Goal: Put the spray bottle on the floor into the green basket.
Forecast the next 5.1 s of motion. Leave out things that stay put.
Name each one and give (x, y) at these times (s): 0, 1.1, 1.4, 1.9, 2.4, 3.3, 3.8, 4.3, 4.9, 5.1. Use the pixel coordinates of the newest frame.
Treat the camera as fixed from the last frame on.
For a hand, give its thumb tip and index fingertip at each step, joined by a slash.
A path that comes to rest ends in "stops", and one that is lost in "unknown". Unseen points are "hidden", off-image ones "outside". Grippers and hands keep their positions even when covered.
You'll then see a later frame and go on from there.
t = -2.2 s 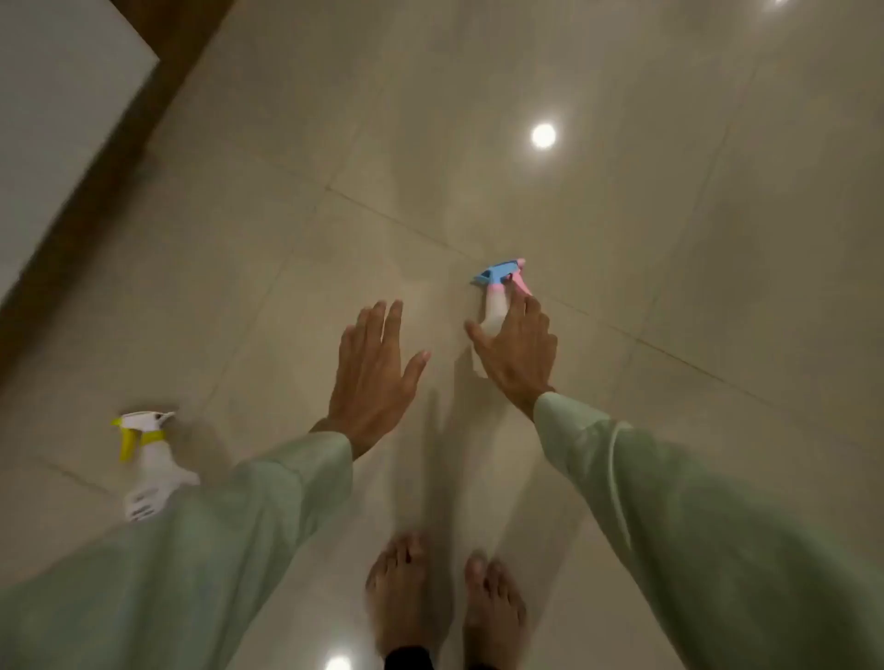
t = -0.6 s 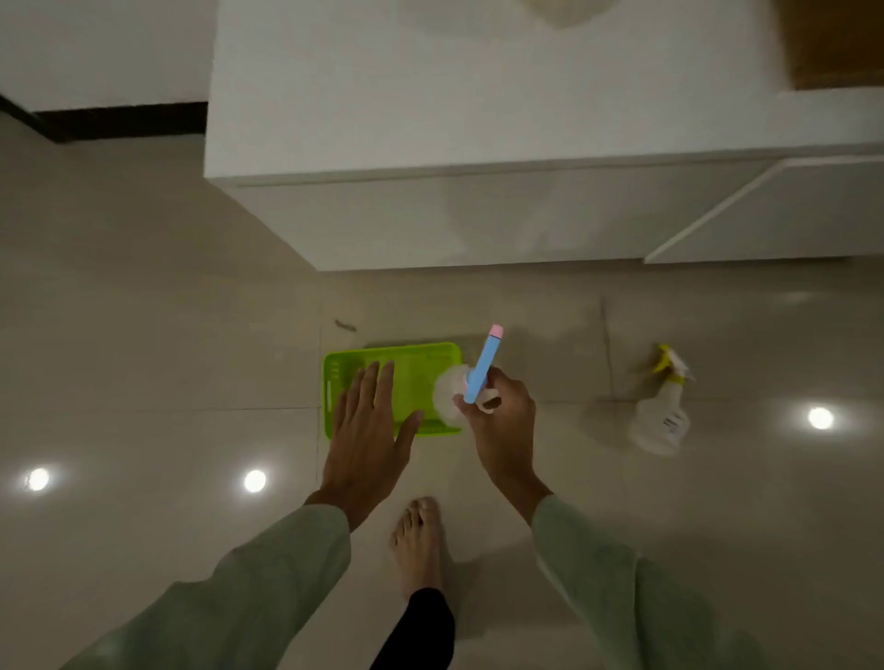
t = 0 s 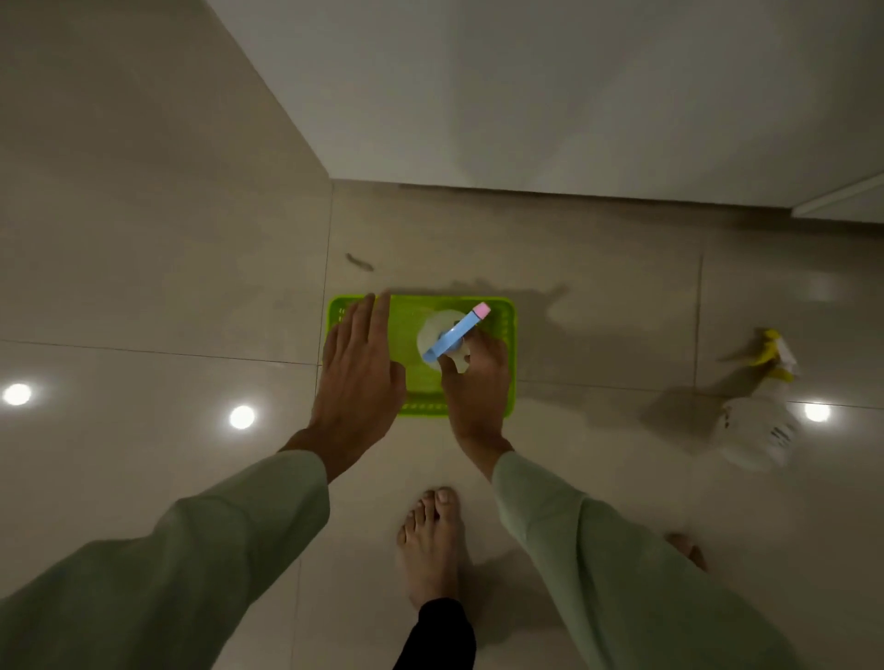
spray bottle with yellow and white head: (762, 414) (762, 414) (765, 420) (805, 415) (498, 386) (374, 337) stops
left hand: (385, 365)/(379, 293) (762, 390)/(764, 332) (757, 390)/(758, 337) (728, 402)/(724, 327) (378, 389)/(349, 305) (292, 347)/(274, 292) (254, 380)/(217, 276) unknown
right hand: (443, 364)/(450, 339) (790, 391)/(834, 397) (772, 387)/(775, 395) (801, 382)/(816, 378) (470, 375)/(520, 331) (362, 356)/(377, 324) (377, 412)/(395, 331) unknown

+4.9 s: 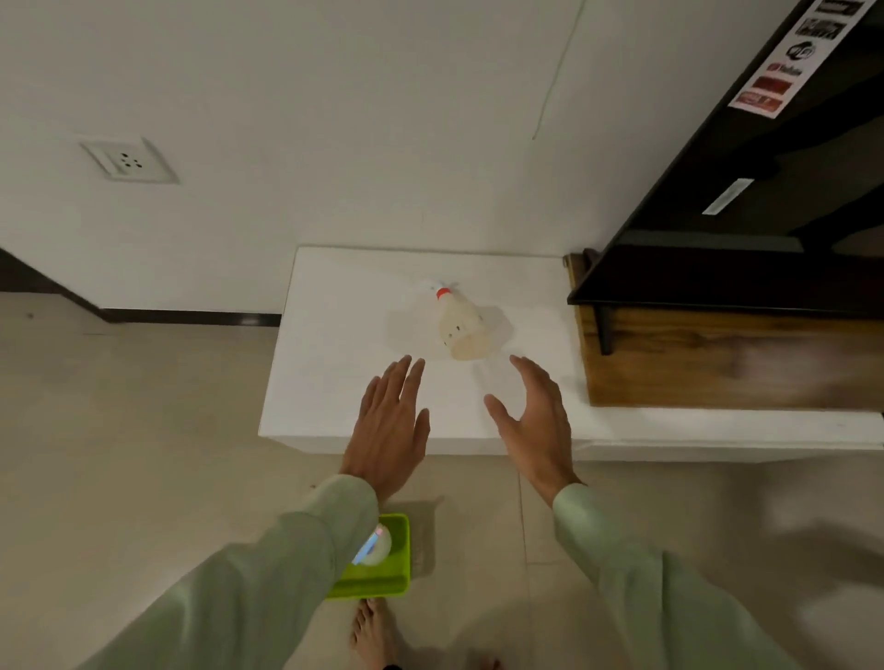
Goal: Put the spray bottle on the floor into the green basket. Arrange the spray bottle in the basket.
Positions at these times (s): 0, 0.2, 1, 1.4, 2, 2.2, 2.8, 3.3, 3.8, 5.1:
spray bottle with blue and pink head: (373, 544) (373, 544) (373, 544) (373, 544) (373, 544) (373, 544) (373, 544) (373, 544) (373, 544) (362, 528)
spray bottle with red collar: (460, 322) (460, 322) (440, 328) (383, 412) (326, 605) (336, 594) (338, 586) (329, 578) (339, 572) (343, 572)
left hand: (423, 407)/(416, 359) (411, 367)/(404, 326) (381, 326)/(373, 295) (296, 413)/(296, 373) (263, 589)/(267, 541) (278, 601)/(282, 556) (292, 585)/(295, 547) (298, 586)/(300, 551) (306, 571)/(302, 541) (317, 537)/(308, 542)
right hand: (489, 395)/(516, 356) (449, 355)/(479, 319) (423, 322)/(436, 317) (375, 391)/(390, 385) (318, 594)/(336, 583) (337, 601)/(348, 591) (334, 592)/(347, 587) (328, 580)/(334, 580) (332, 580)/(344, 574) (350, 540)/(354, 521)

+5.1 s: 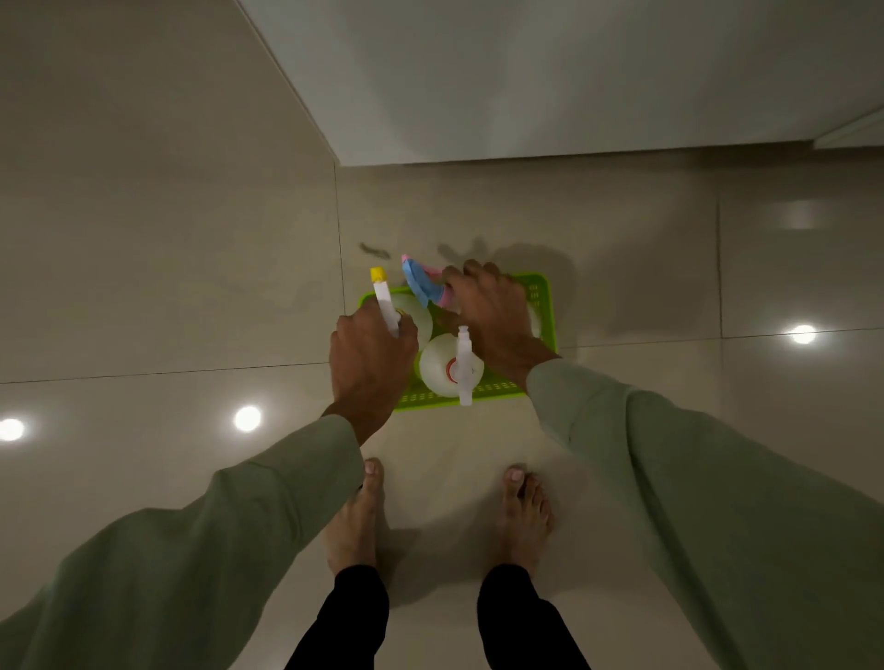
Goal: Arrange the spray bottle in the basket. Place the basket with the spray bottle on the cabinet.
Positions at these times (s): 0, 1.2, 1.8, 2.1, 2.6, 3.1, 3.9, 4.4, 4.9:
spray bottle with blue and pink head: (467, 298) (503, 312) (502, 317) (502, 317) (500, 314) (502, 314) outside stops
spray bottle with yellow and white head: (403, 318) (406, 327) (401, 333) (401, 333) (403, 329) (401, 326) outside stops
spray bottle with red collar: (453, 366) (453, 366) (454, 374) (452, 374) outside stops
green plastic basket: (459, 343) (459, 343) (459, 343) (459, 343) (459, 343) (459, 343) (459, 341) (476, 350) (717, 224)
left hand: (398, 310)/(382, 322) (413, 323)/(392, 318) (404, 322)/(389, 322) (404, 322)/(391, 329) (406, 314)/(391, 314) (417, 319)/(389, 304) (396, 376)/(365, 341) (367, 409)/(372, 362) (342, 378)/(376, 160)
right hand: (451, 317)/(453, 288) (510, 334)/(530, 285) (459, 377)/(464, 362) (452, 373)/(464, 358) (492, 311)/(511, 300) (479, 321)/(514, 290) (538, 365)/(542, 332) (592, 390)/(570, 361) outside

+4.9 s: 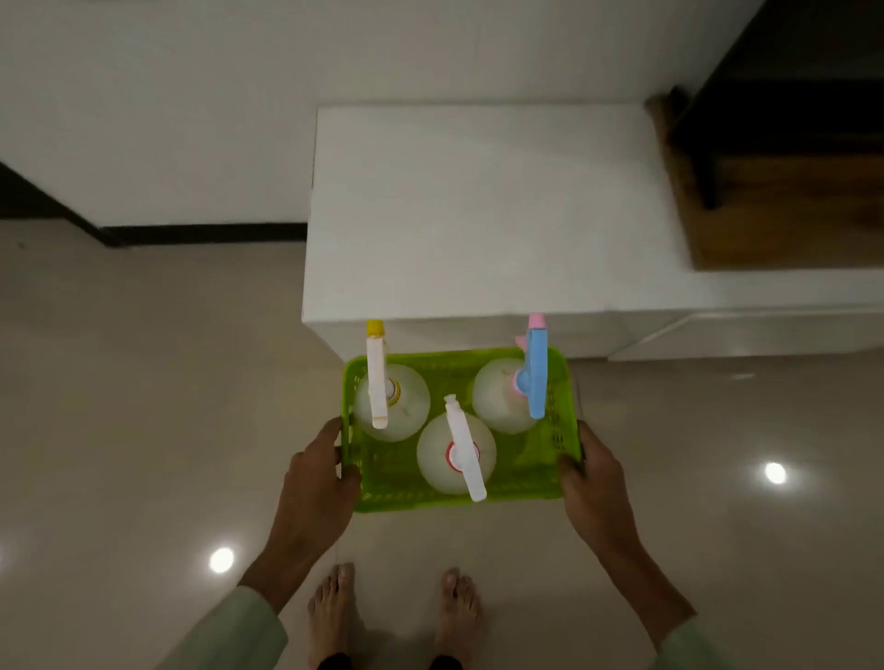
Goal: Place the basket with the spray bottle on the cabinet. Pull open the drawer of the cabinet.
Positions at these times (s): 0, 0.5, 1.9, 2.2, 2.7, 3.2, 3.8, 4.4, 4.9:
green plastic basket: (460, 430) (471, 265) (464, 236) stops
white cabinet drawer: (477, 336) (477, 336) (477, 336) (479, 340) (483, 344) (512, 360) (510, 387) (511, 407) (511, 407)
left hand: (344, 473)/(357, 421) (356, 297)/(365, 255) (420, 361)/(432, 374) (395, 354)/(413, 365) (397, 369)/(429, 365) (483, 406)/(478, 374) (479, 456)/(482, 431) (478, 381)/(466, 351) (401, 254)/(377, 233)
right hand: (570, 466)/(549, 434) (584, 303)/(559, 282) (528, 357)/(504, 364) (532, 348)/(500, 353) (536, 361)/(497, 365) (523, 400)/(521, 371) (538, 457)/(516, 426) (541, 385)/(542, 354) (546, 259)/(554, 246)

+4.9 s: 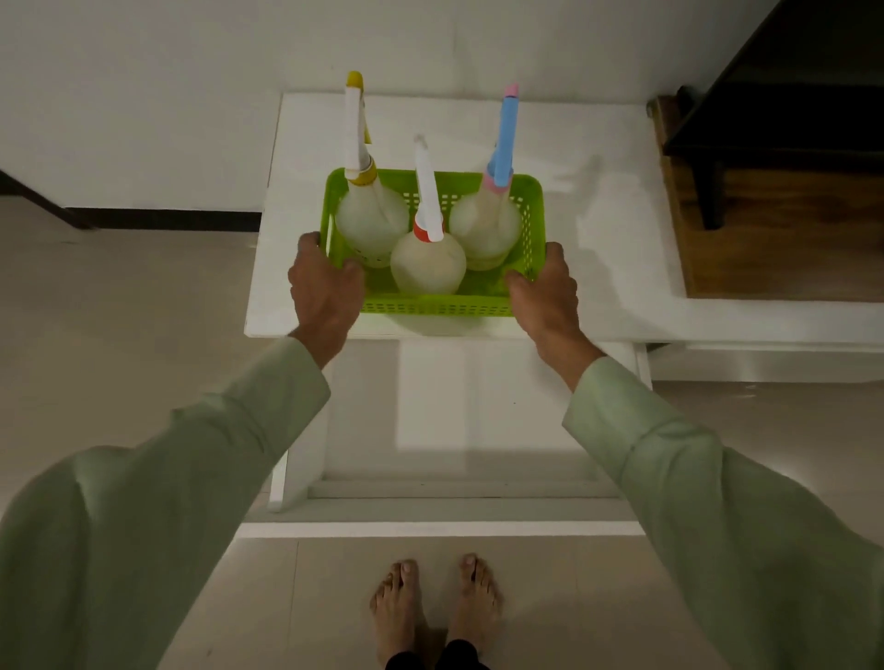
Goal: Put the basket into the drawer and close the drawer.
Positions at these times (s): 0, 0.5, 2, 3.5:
green plastic basket: (432, 243) (448, 312) (465, 437) (466, 410)
white cabinet drawer: (459, 442) (459, 442) (459, 442) (468, 420)
left hand: (347, 265)/(324, 238) (326, 367)/(330, 320) (389, 462)/(393, 447) (427, 501)/(435, 473)
right hand: (515, 278)/(527, 263) (570, 363)/(550, 321) (540, 451)/(539, 442) (528, 501)/(508, 477)

